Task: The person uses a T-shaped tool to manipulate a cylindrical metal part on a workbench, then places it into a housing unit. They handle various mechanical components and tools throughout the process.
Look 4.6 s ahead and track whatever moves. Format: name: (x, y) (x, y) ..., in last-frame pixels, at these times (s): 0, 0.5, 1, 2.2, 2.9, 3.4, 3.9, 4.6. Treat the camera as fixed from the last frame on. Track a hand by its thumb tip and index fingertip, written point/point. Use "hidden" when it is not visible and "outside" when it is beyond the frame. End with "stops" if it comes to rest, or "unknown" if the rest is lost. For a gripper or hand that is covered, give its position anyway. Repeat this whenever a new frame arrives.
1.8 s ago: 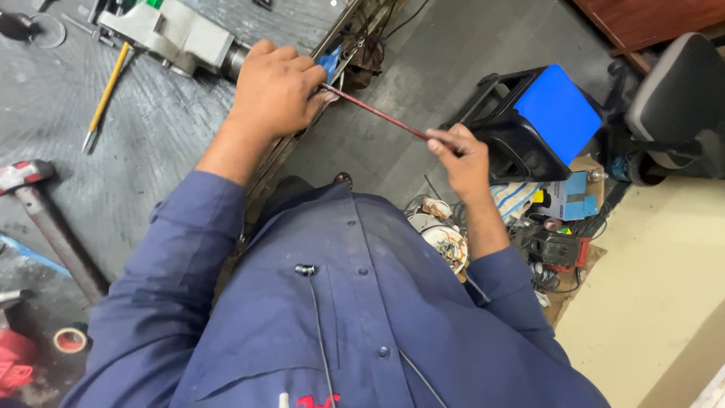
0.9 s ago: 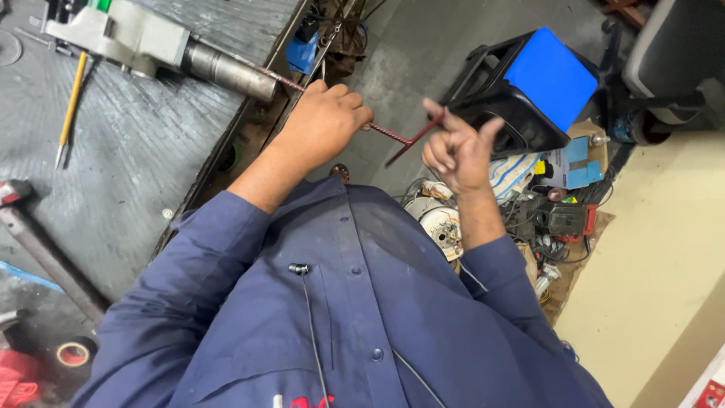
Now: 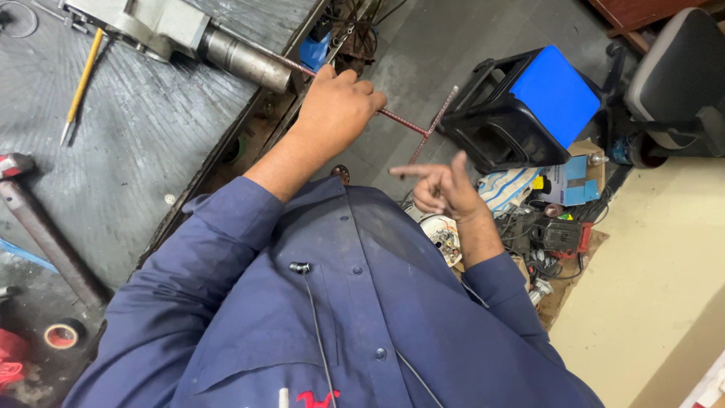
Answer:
left hand: (365, 109)/(367, 110) (358, 104)/(363, 104) (354, 100)/(359, 100) (349, 94)/(352, 95) (345, 94)/(347, 97) (345, 90)/(348, 91) (342, 90)/(346, 90) (339, 88)/(342, 88)
right hand: (475, 153)/(400, 166) (470, 139)/(401, 159) (486, 130)/(416, 128) (496, 130)/(413, 140) (502, 131)/(415, 148) (498, 129)/(413, 153) (490, 130)/(414, 140) (506, 128)/(432, 128)

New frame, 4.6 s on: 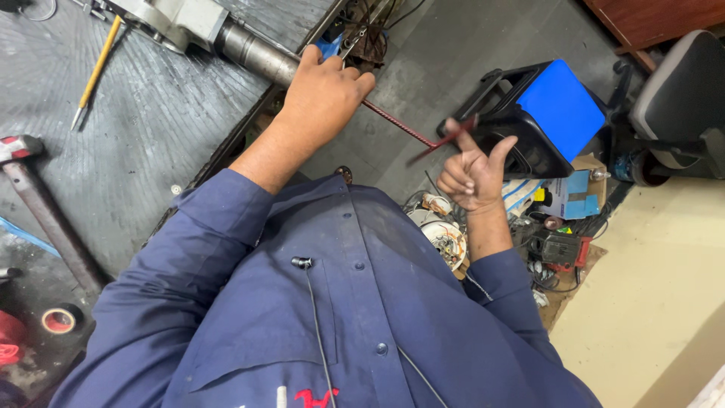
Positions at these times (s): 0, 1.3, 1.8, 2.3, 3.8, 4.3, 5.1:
red T-handle wrench: (351, 95) (349, 93) (453, 18) outside hidden hidden outside
grey cast gear housing: (168, 17) (168, 17) (168, 17) (168, 17) (168, 17) (168, 17) (199, 54)
left hand: (350, 89)/(353, 89) (258, 40)/(248, 20) unknown
right hand: (513, 138)/(440, 134) (425, 139)/(409, 147) (534, 26)/(527, 47) outside unknown

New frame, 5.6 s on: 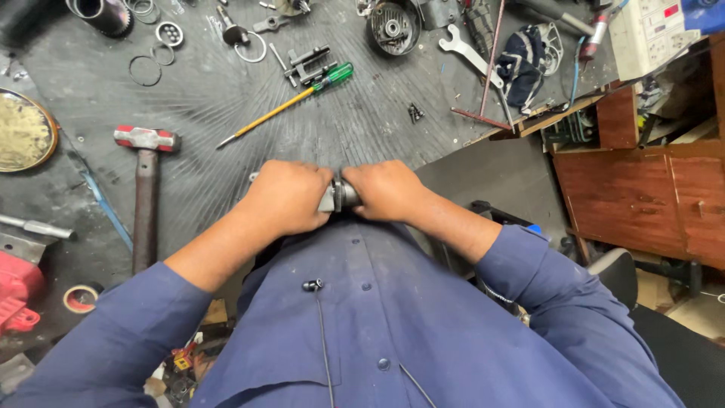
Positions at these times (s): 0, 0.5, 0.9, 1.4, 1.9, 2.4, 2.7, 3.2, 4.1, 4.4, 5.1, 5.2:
grey cast gear housing: (308, 194) (303, 191) (303, 191) (284, 176) stops
flanged steel cylinder barrel: (353, 195) (361, 185) (364, 182) (382, 167) (411, 130) (427, 126) (428, 122) (438, 111) (425, 111) (449, 67) (456, 68) (456, 68)
left hand: (319, 208)/(317, 186) (316, 209)/(312, 184) (314, 212)/(309, 185) (302, 198)/(301, 160) (285, 211)/(259, 172) (291, 205)/(269, 169) (288, 203)/(269, 171) (293, 202)/(272, 172) (290, 199)/(268, 170) (290, 200)/(269, 172) stops
right hand: (356, 207)/(355, 183) (368, 198)/(364, 178) (379, 196)/(372, 174) (392, 182)/(390, 162) (398, 152)/(409, 129) (412, 139)/(419, 125) (412, 137)/(420, 121) (422, 123)/(432, 110) (411, 127)/(434, 91) (439, 85)/(461, 55) (322, 195)/(321, 159) (318, 195)/(313, 163)

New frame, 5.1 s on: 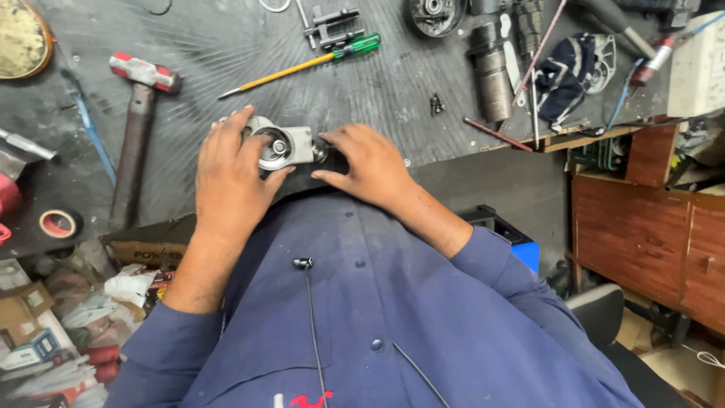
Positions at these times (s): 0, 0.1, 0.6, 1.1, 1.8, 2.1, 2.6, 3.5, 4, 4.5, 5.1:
grey cast gear housing: (279, 146) (278, 148) (275, 147) (271, 146) (283, 142) (283, 138) (284, 141) (283, 139) (283, 139) (283, 139) (279, 164)
piston with connecting rod: (321, 151) (320, 152) (319, 149) (313, 146) (326, 139) (331, 136) (436, 87) (457, 56) stops
left hand: (288, 173)/(268, 139) (285, 175)/(267, 144) (285, 174)/(264, 145) (281, 173)/(260, 144) (287, 169)/(270, 129) (296, 161)/(280, 135) (303, 162)/(284, 134) (278, 177)/(235, 138) (224, 190)/(189, 160) (189, 207)/(165, 175) (264, 212)/(221, 141)
right hand: (320, 175)/(326, 137) (316, 173)/(318, 140) (316, 162)/(313, 137) (315, 157)/(311, 131) (328, 152)/(328, 128) (330, 150)/(333, 126) (436, 107)/(451, 88) unknown

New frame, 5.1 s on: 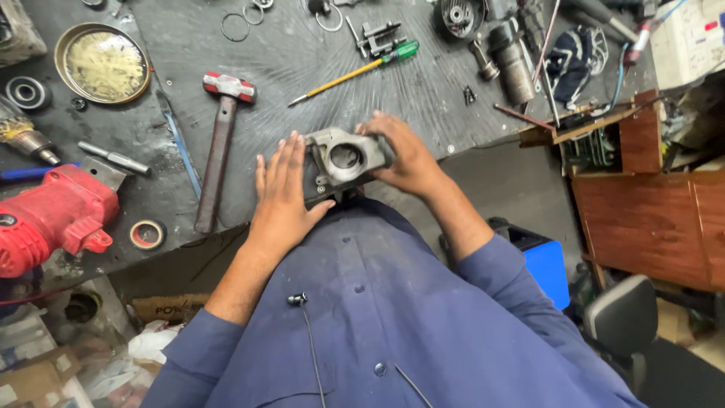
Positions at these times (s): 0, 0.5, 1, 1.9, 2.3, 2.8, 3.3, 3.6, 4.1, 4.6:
grey cast gear housing: (346, 158) (375, 137) (381, 144) (380, 120) (366, 111) (262, 191) (187, 303) (148, 261) outside outside
left hand: (331, 207)/(297, 138) (367, 185)/(317, 105) (352, 125)/(353, 145) (395, 156)/(383, 137) (364, 195)/(346, 187) (266, 327)/(228, 320) outside outside outside outside
right hand: (366, 169)/(365, 128) (395, 146)/(398, 98) (399, 108)/(388, 107) (389, 150)/(379, 75) (385, 119)/(349, 89) (279, 161)/(246, 213) (198, 306)/(179, 292) (150, 263)/(103, 247) outside outside

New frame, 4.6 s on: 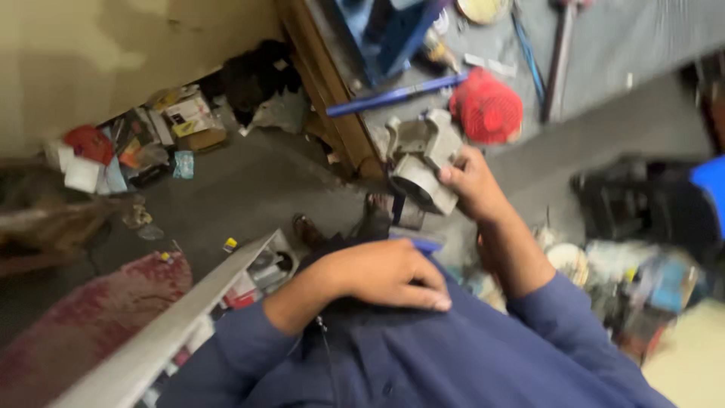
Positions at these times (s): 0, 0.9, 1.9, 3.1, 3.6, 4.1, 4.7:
grey cast gear housing: (426, 161) (406, 191) (317, 14) outside outside outside outside
left hand: (440, 309)/(438, 304) outside outside outside outside outside outside
right hand: (440, 174)/(421, 155) (411, 204)/(406, 180) (243, 25)/(399, 8) outside outside outside outside

